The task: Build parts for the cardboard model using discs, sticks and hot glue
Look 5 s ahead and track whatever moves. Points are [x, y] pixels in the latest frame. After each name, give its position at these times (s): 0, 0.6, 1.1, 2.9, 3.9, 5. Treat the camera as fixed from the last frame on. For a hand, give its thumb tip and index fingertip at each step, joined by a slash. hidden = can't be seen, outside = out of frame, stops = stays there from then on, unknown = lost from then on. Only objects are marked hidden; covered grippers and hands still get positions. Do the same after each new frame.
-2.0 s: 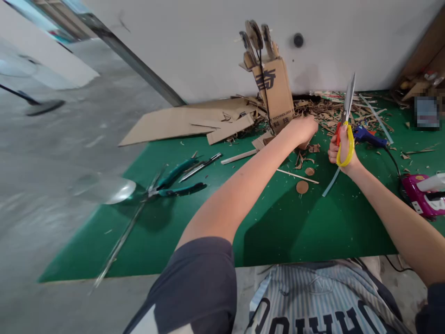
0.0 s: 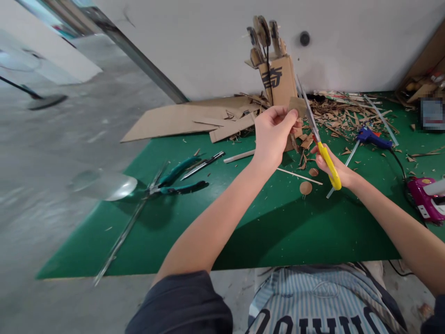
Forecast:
small rounded cardboard piece: [298, 107] [297, 107] [283, 110] [287, 108] [296, 105] [295, 107]
left hand: [296, 110]/[296, 115] [297, 109]/[295, 116] [295, 110]/[287, 110] [298, 107]/[291, 109] [299, 111]/[295, 121] [293, 114]/[297, 96]
right hand: [315, 156]/[318, 157] [306, 154]/[316, 156] [316, 153]/[316, 157] [317, 151]/[319, 156] [315, 154]/[319, 159] [313, 155]/[318, 158]

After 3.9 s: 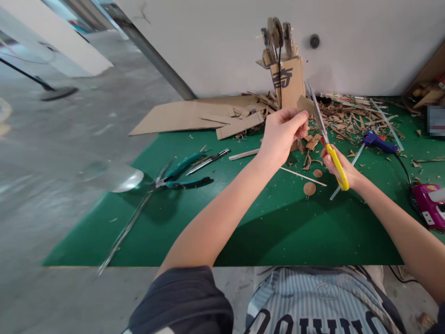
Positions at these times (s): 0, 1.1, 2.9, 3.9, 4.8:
small rounded cardboard piece: [305, 106] [303, 108] [299, 105] [297, 100] [311, 114]
left hand: [307, 112]/[303, 122] [302, 115]/[306, 98] [300, 104]/[293, 100] [304, 105]/[297, 99] [317, 120]/[315, 123]
right hand: [322, 156]/[324, 160] [320, 156]/[323, 159] [321, 153]/[322, 156] [319, 157]/[321, 136] [319, 156]/[322, 136]

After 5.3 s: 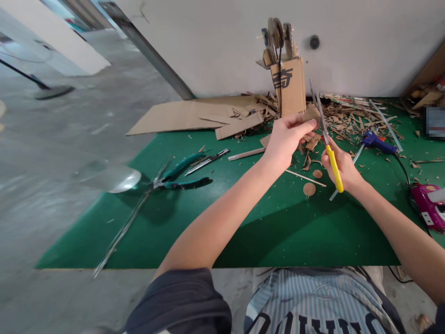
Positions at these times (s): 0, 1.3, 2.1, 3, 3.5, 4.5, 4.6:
small rounded cardboard piece: [311, 115] [313, 116] [313, 118] [314, 121] [316, 125] [309, 118] [311, 118]
left hand: [318, 121]/[317, 124] [317, 114]/[317, 125] [317, 118]/[312, 132] [318, 119]/[312, 133] [317, 125]/[311, 137] [312, 116]/[312, 127] [313, 116]/[313, 127]

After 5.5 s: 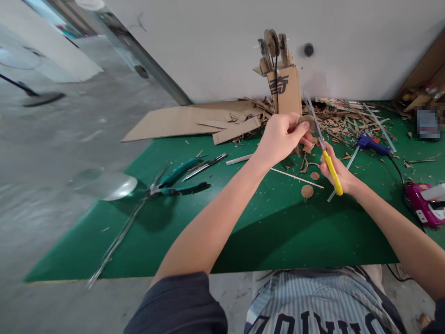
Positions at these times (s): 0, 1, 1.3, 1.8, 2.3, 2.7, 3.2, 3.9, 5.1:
small rounded cardboard piece: [307, 123] [296, 123] [295, 122] [301, 118] [304, 120] [305, 121] [308, 122] stops
left hand: [310, 124]/[310, 132] [305, 127]/[301, 135] [302, 126]/[300, 136] [306, 119]/[296, 134] [305, 122]/[294, 137] [306, 124]/[294, 136] [308, 124]/[300, 138] [306, 127]/[293, 136] [313, 125]/[301, 140]

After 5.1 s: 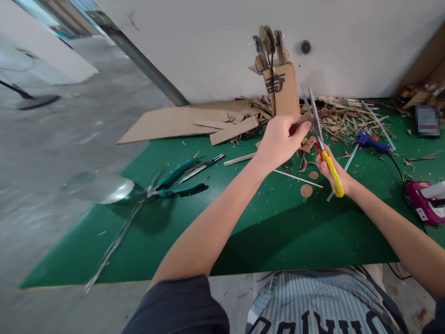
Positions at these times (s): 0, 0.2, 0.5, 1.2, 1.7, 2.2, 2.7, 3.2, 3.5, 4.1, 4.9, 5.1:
left hand: [311, 124]/[298, 139] [309, 124]/[300, 138] [310, 124]/[297, 137] [303, 126]/[292, 136] [300, 128]/[291, 140] [313, 116]/[306, 134] [306, 124]/[298, 138] [307, 120]/[299, 137] [309, 123]/[298, 138] [307, 114]/[299, 135] [307, 124]/[297, 139] [305, 127]/[295, 139]

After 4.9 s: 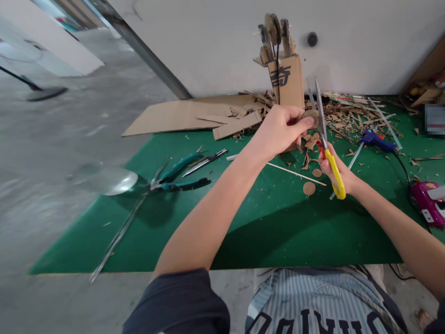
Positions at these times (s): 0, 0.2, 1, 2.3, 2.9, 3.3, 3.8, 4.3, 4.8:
left hand: [312, 120]/[301, 135] [310, 122]/[300, 135] [307, 123]/[299, 135] [316, 121]/[309, 132] [315, 125]/[307, 135] [319, 117]/[311, 131] [314, 120]/[306, 134] [316, 126]/[305, 136] [318, 119]/[309, 134]
right hand: [318, 162]/[312, 147] [317, 163]/[312, 147] [316, 163]/[311, 146] [319, 158]/[314, 138] [316, 159]/[312, 147] [319, 155]/[315, 141] [316, 162]/[309, 151] [315, 161]/[313, 143] [315, 156]/[314, 145]

